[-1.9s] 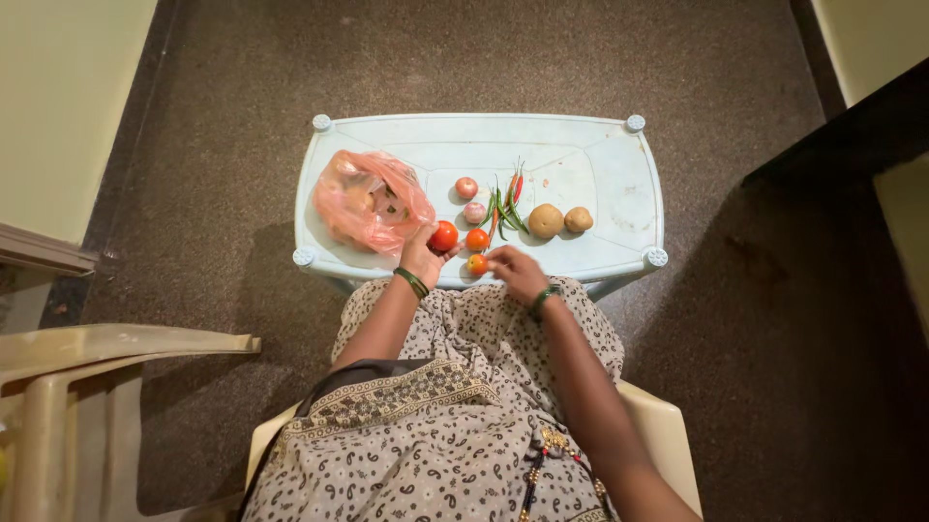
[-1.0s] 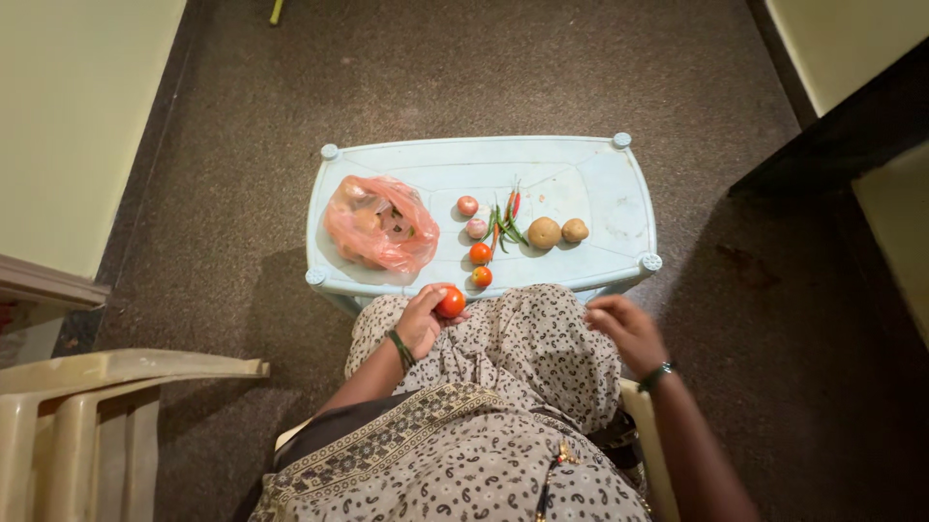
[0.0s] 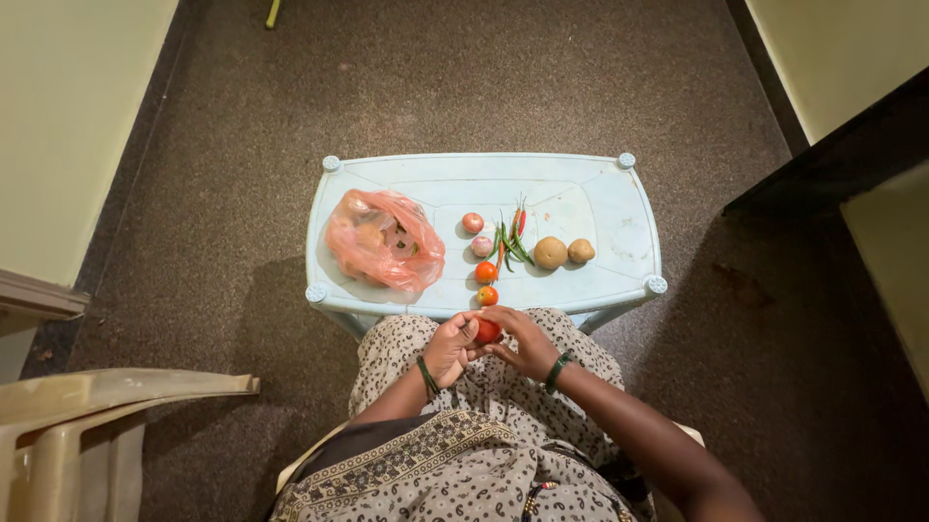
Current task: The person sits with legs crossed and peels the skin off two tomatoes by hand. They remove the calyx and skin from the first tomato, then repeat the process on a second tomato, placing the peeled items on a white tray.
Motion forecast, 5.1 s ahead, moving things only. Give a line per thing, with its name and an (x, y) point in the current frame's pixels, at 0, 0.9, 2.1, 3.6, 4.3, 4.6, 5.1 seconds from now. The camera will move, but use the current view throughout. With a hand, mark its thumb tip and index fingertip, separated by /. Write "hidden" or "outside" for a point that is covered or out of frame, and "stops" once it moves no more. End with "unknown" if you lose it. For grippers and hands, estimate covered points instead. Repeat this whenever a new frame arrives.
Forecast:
large red-orange tomato: (486, 331) (493, 340) (489, 332) (486, 349) stops
left hand: (472, 319)/(484, 315) (481, 338)/(489, 328) (480, 343)/(483, 324) (486, 355)/(487, 335) stops
right hand: (487, 351)/(482, 314) (482, 358)/(476, 326) (484, 355)/(483, 314) (481, 363)/(476, 334) (486, 357)/(475, 338) (480, 359)/(479, 326) (482, 360)/(477, 330)

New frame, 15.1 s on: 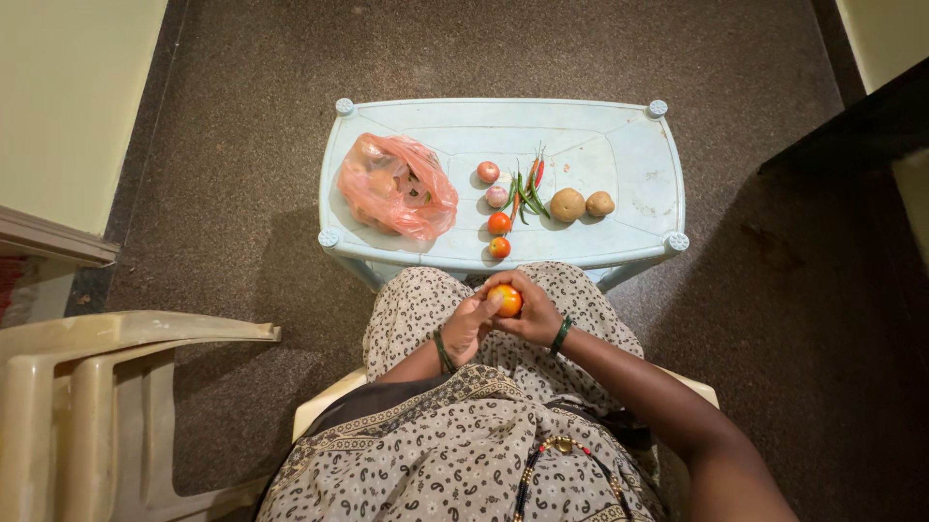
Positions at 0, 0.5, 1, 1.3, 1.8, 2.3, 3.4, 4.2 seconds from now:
large red-orange tomato: (504, 300) (505, 308) (500, 309) (501, 304) (502, 289) (497, 277) (504, 287) (518, 318)
left hand: (495, 297)/(508, 286) (487, 298)/(506, 288) (482, 297)/(501, 293) (483, 291)/(501, 284) (483, 276)/(502, 271) (476, 269)/(498, 259) (477, 288)/(501, 275) (488, 308)/(517, 288)
right hand: (488, 321)/(489, 288) (491, 328)/(490, 293) (483, 332)/(483, 295) (484, 328)/(484, 291) (484, 315)/(488, 273) (494, 302)/(495, 255) (552, 308)/(509, 262) (568, 323)/(497, 282)

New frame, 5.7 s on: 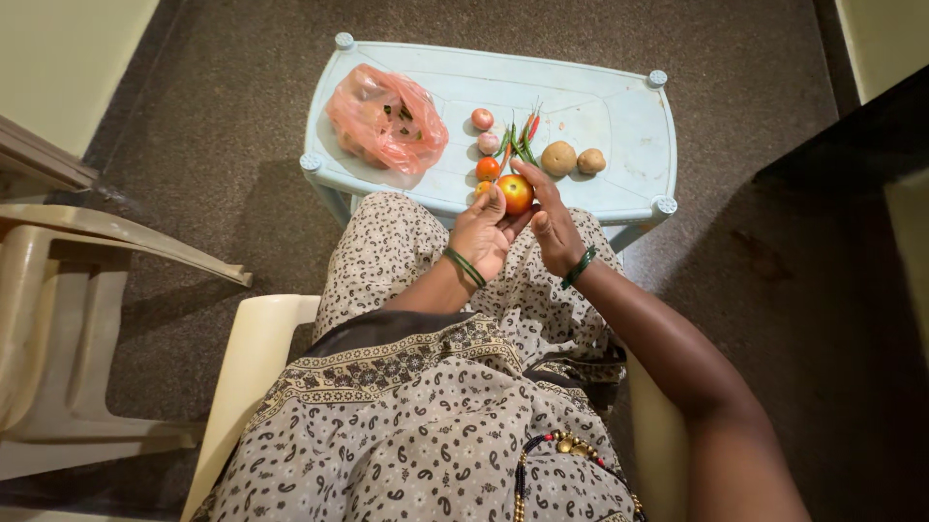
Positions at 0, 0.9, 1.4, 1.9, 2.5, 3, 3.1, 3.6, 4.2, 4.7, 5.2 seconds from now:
large red-orange tomato: (512, 194) (523, 219) (527, 228) (528, 224) (527, 225) (526, 224) (526, 228) (523, 229) (520, 228) (516, 224) (517, 231)
left hand: (493, 188)/(512, 185) (503, 212)/(524, 210) (509, 223)/(527, 226) (505, 219)/(527, 220) (507, 219)/(525, 222) (505, 220)/(524, 222) (505, 220)/(524, 224) (506, 222)/(527, 227) (499, 221)/(520, 227) stops
right hand: (542, 217)/(521, 163) (564, 205)/(521, 171) (543, 229)/(507, 203) (568, 212)/(514, 191) (550, 215)/(510, 204) (546, 230)/(511, 195) (539, 238)/(504, 207) (543, 230)/(506, 207) (543, 232)/(508, 203) (564, 215)/(520, 191) (518, 254)/(493, 212)

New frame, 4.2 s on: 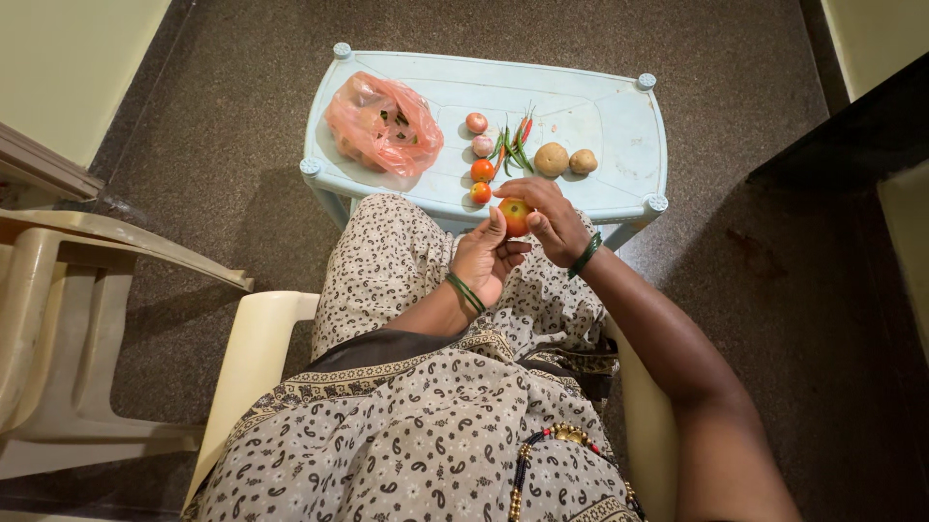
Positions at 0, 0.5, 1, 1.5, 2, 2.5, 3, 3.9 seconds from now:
right hand: (535, 217)/(501, 193) (554, 199)/(513, 181) (511, 239)/(487, 202) (530, 217)/(495, 190) (524, 221)/(492, 189) (512, 232)/(490, 192) stops

